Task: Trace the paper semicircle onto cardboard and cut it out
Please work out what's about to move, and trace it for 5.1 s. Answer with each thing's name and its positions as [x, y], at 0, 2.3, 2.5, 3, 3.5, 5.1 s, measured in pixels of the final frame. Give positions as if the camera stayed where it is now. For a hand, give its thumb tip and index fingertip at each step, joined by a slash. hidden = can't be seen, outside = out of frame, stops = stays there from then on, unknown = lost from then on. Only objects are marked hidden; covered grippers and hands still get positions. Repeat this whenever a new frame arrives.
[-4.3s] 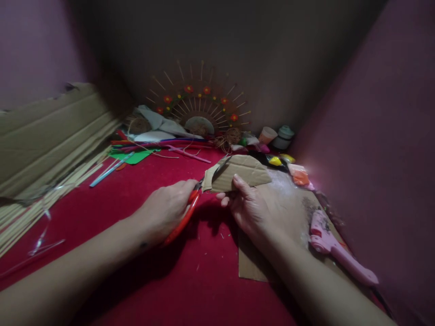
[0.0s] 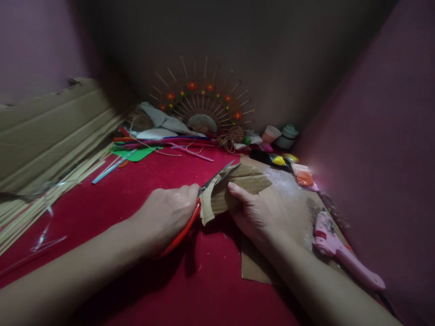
cardboard semicircle piece: [238, 187] [237, 193] [237, 193] [236, 195] [237, 196] [234, 201]
curved cardboard offcut strip: hidden [208, 215] [206, 215] [206, 215] [205, 223] [202, 236]

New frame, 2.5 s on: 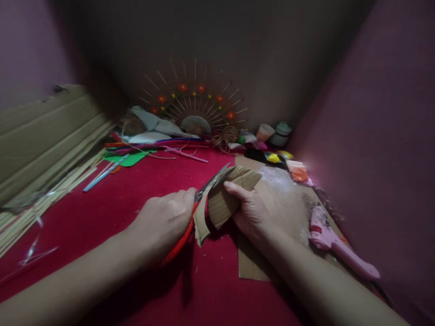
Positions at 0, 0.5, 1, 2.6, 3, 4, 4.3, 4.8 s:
cardboard semicircle piece: [230, 193] [230, 194] [231, 196] [228, 201] [229, 201] [227, 204] stops
curved cardboard offcut strip: [200, 216] [200, 217] [199, 225] [197, 239] [197, 238] [205, 248] [203, 235] [198, 241]
left hand: [187, 212]/[191, 206] [188, 219]/[188, 212] [190, 215]/[191, 210] [190, 220]/[193, 209] [188, 224]/[189, 218] [190, 217]/[192, 215] [197, 223]/[196, 213] [188, 220]/[196, 207]
right hand: [225, 184]/[229, 176] [224, 184]/[227, 176] [222, 187]/[227, 176] [223, 185]/[226, 178] [223, 186]/[226, 178] [219, 190]/[219, 183] stops

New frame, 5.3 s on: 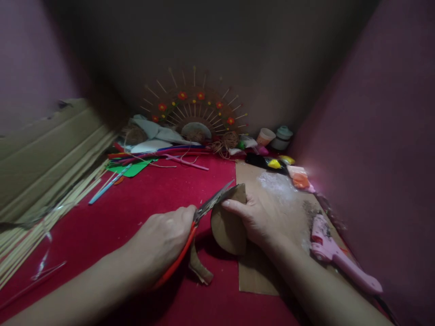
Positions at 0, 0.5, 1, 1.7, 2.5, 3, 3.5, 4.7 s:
red-handled scissors: [197, 216] [196, 216] [197, 199] [199, 212] [195, 202] [215, 206] [212, 211] [212, 210]
cardboard semicircle piece: [229, 221] [228, 225] [234, 217] [236, 215] [244, 231] [246, 227] [243, 230] [245, 233]
curved cardboard offcut strip: [196, 262] [202, 257] [206, 215] hidden hidden hidden hidden hidden
left hand: [194, 239]/[190, 230] [190, 230]/[186, 230] [204, 217]/[198, 207] [194, 242]/[196, 233] [193, 220]/[197, 217] [209, 225]/[212, 219] [201, 228]/[204, 226] [200, 227]/[206, 219]
right hand: [221, 203]/[220, 200] [220, 206]/[217, 203] [228, 194]/[229, 195] [234, 191]/[234, 188] [237, 201]/[238, 202] [242, 202]/[241, 202] [237, 206]/[235, 205] [238, 208]/[235, 205]

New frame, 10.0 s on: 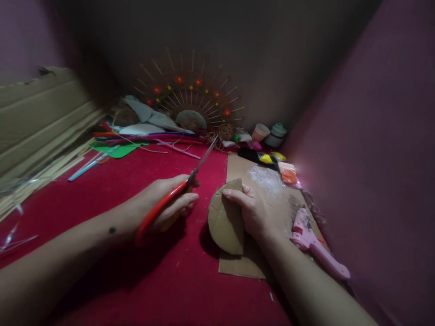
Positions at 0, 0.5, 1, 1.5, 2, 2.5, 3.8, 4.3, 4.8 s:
red-handled scissors: [190, 179] [198, 190] [197, 192] [198, 197] [196, 199] [193, 188] hidden [195, 199] [190, 187]
cardboard semicircle piece: [227, 218] [221, 221] [226, 208] [226, 209] [226, 210] [226, 213] [224, 218] stops
left hand: [199, 195]/[197, 191] [211, 214]/[210, 197] [189, 203]/[195, 199] [188, 207]/[193, 207] [185, 209]/[186, 212] [188, 203]/[195, 194] unknown
right hand: [223, 193]/[224, 196] [217, 194]/[216, 197] [223, 188]/[223, 189] [224, 190]/[224, 185] [223, 191]/[224, 186] [220, 193]/[221, 189] [218, 200]/[217, 194] [216, 201]/[216, 196] [217, 200]/[217, 197]

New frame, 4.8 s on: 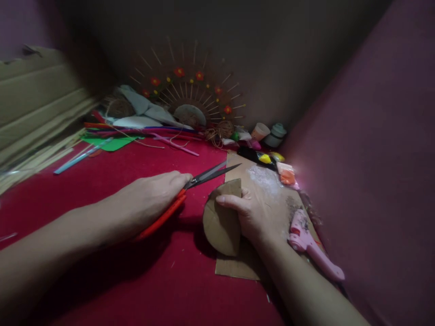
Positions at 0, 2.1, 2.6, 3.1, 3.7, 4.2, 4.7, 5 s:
red-handled scissors: [188, 185] hidden [180, 178] [195, 179] [198, 183] [197, 184] [195, 185] [193, 186]
cardboard semicircle piece: [223, 218] [193, 209] [194, 218] [254, 167] [254, 169] [251, 170] [248, 173] [247, 172]
right hand: [216, 200]/[216, 197] [206, 214]/[183, 209] [190, 217]/[192, 212] [256, 165]/[248, 163] [251, 166]/[243, 162] [247, 167]/[240, 165] [243, 168]/[239, 171] [242, 170]/[238, 172]

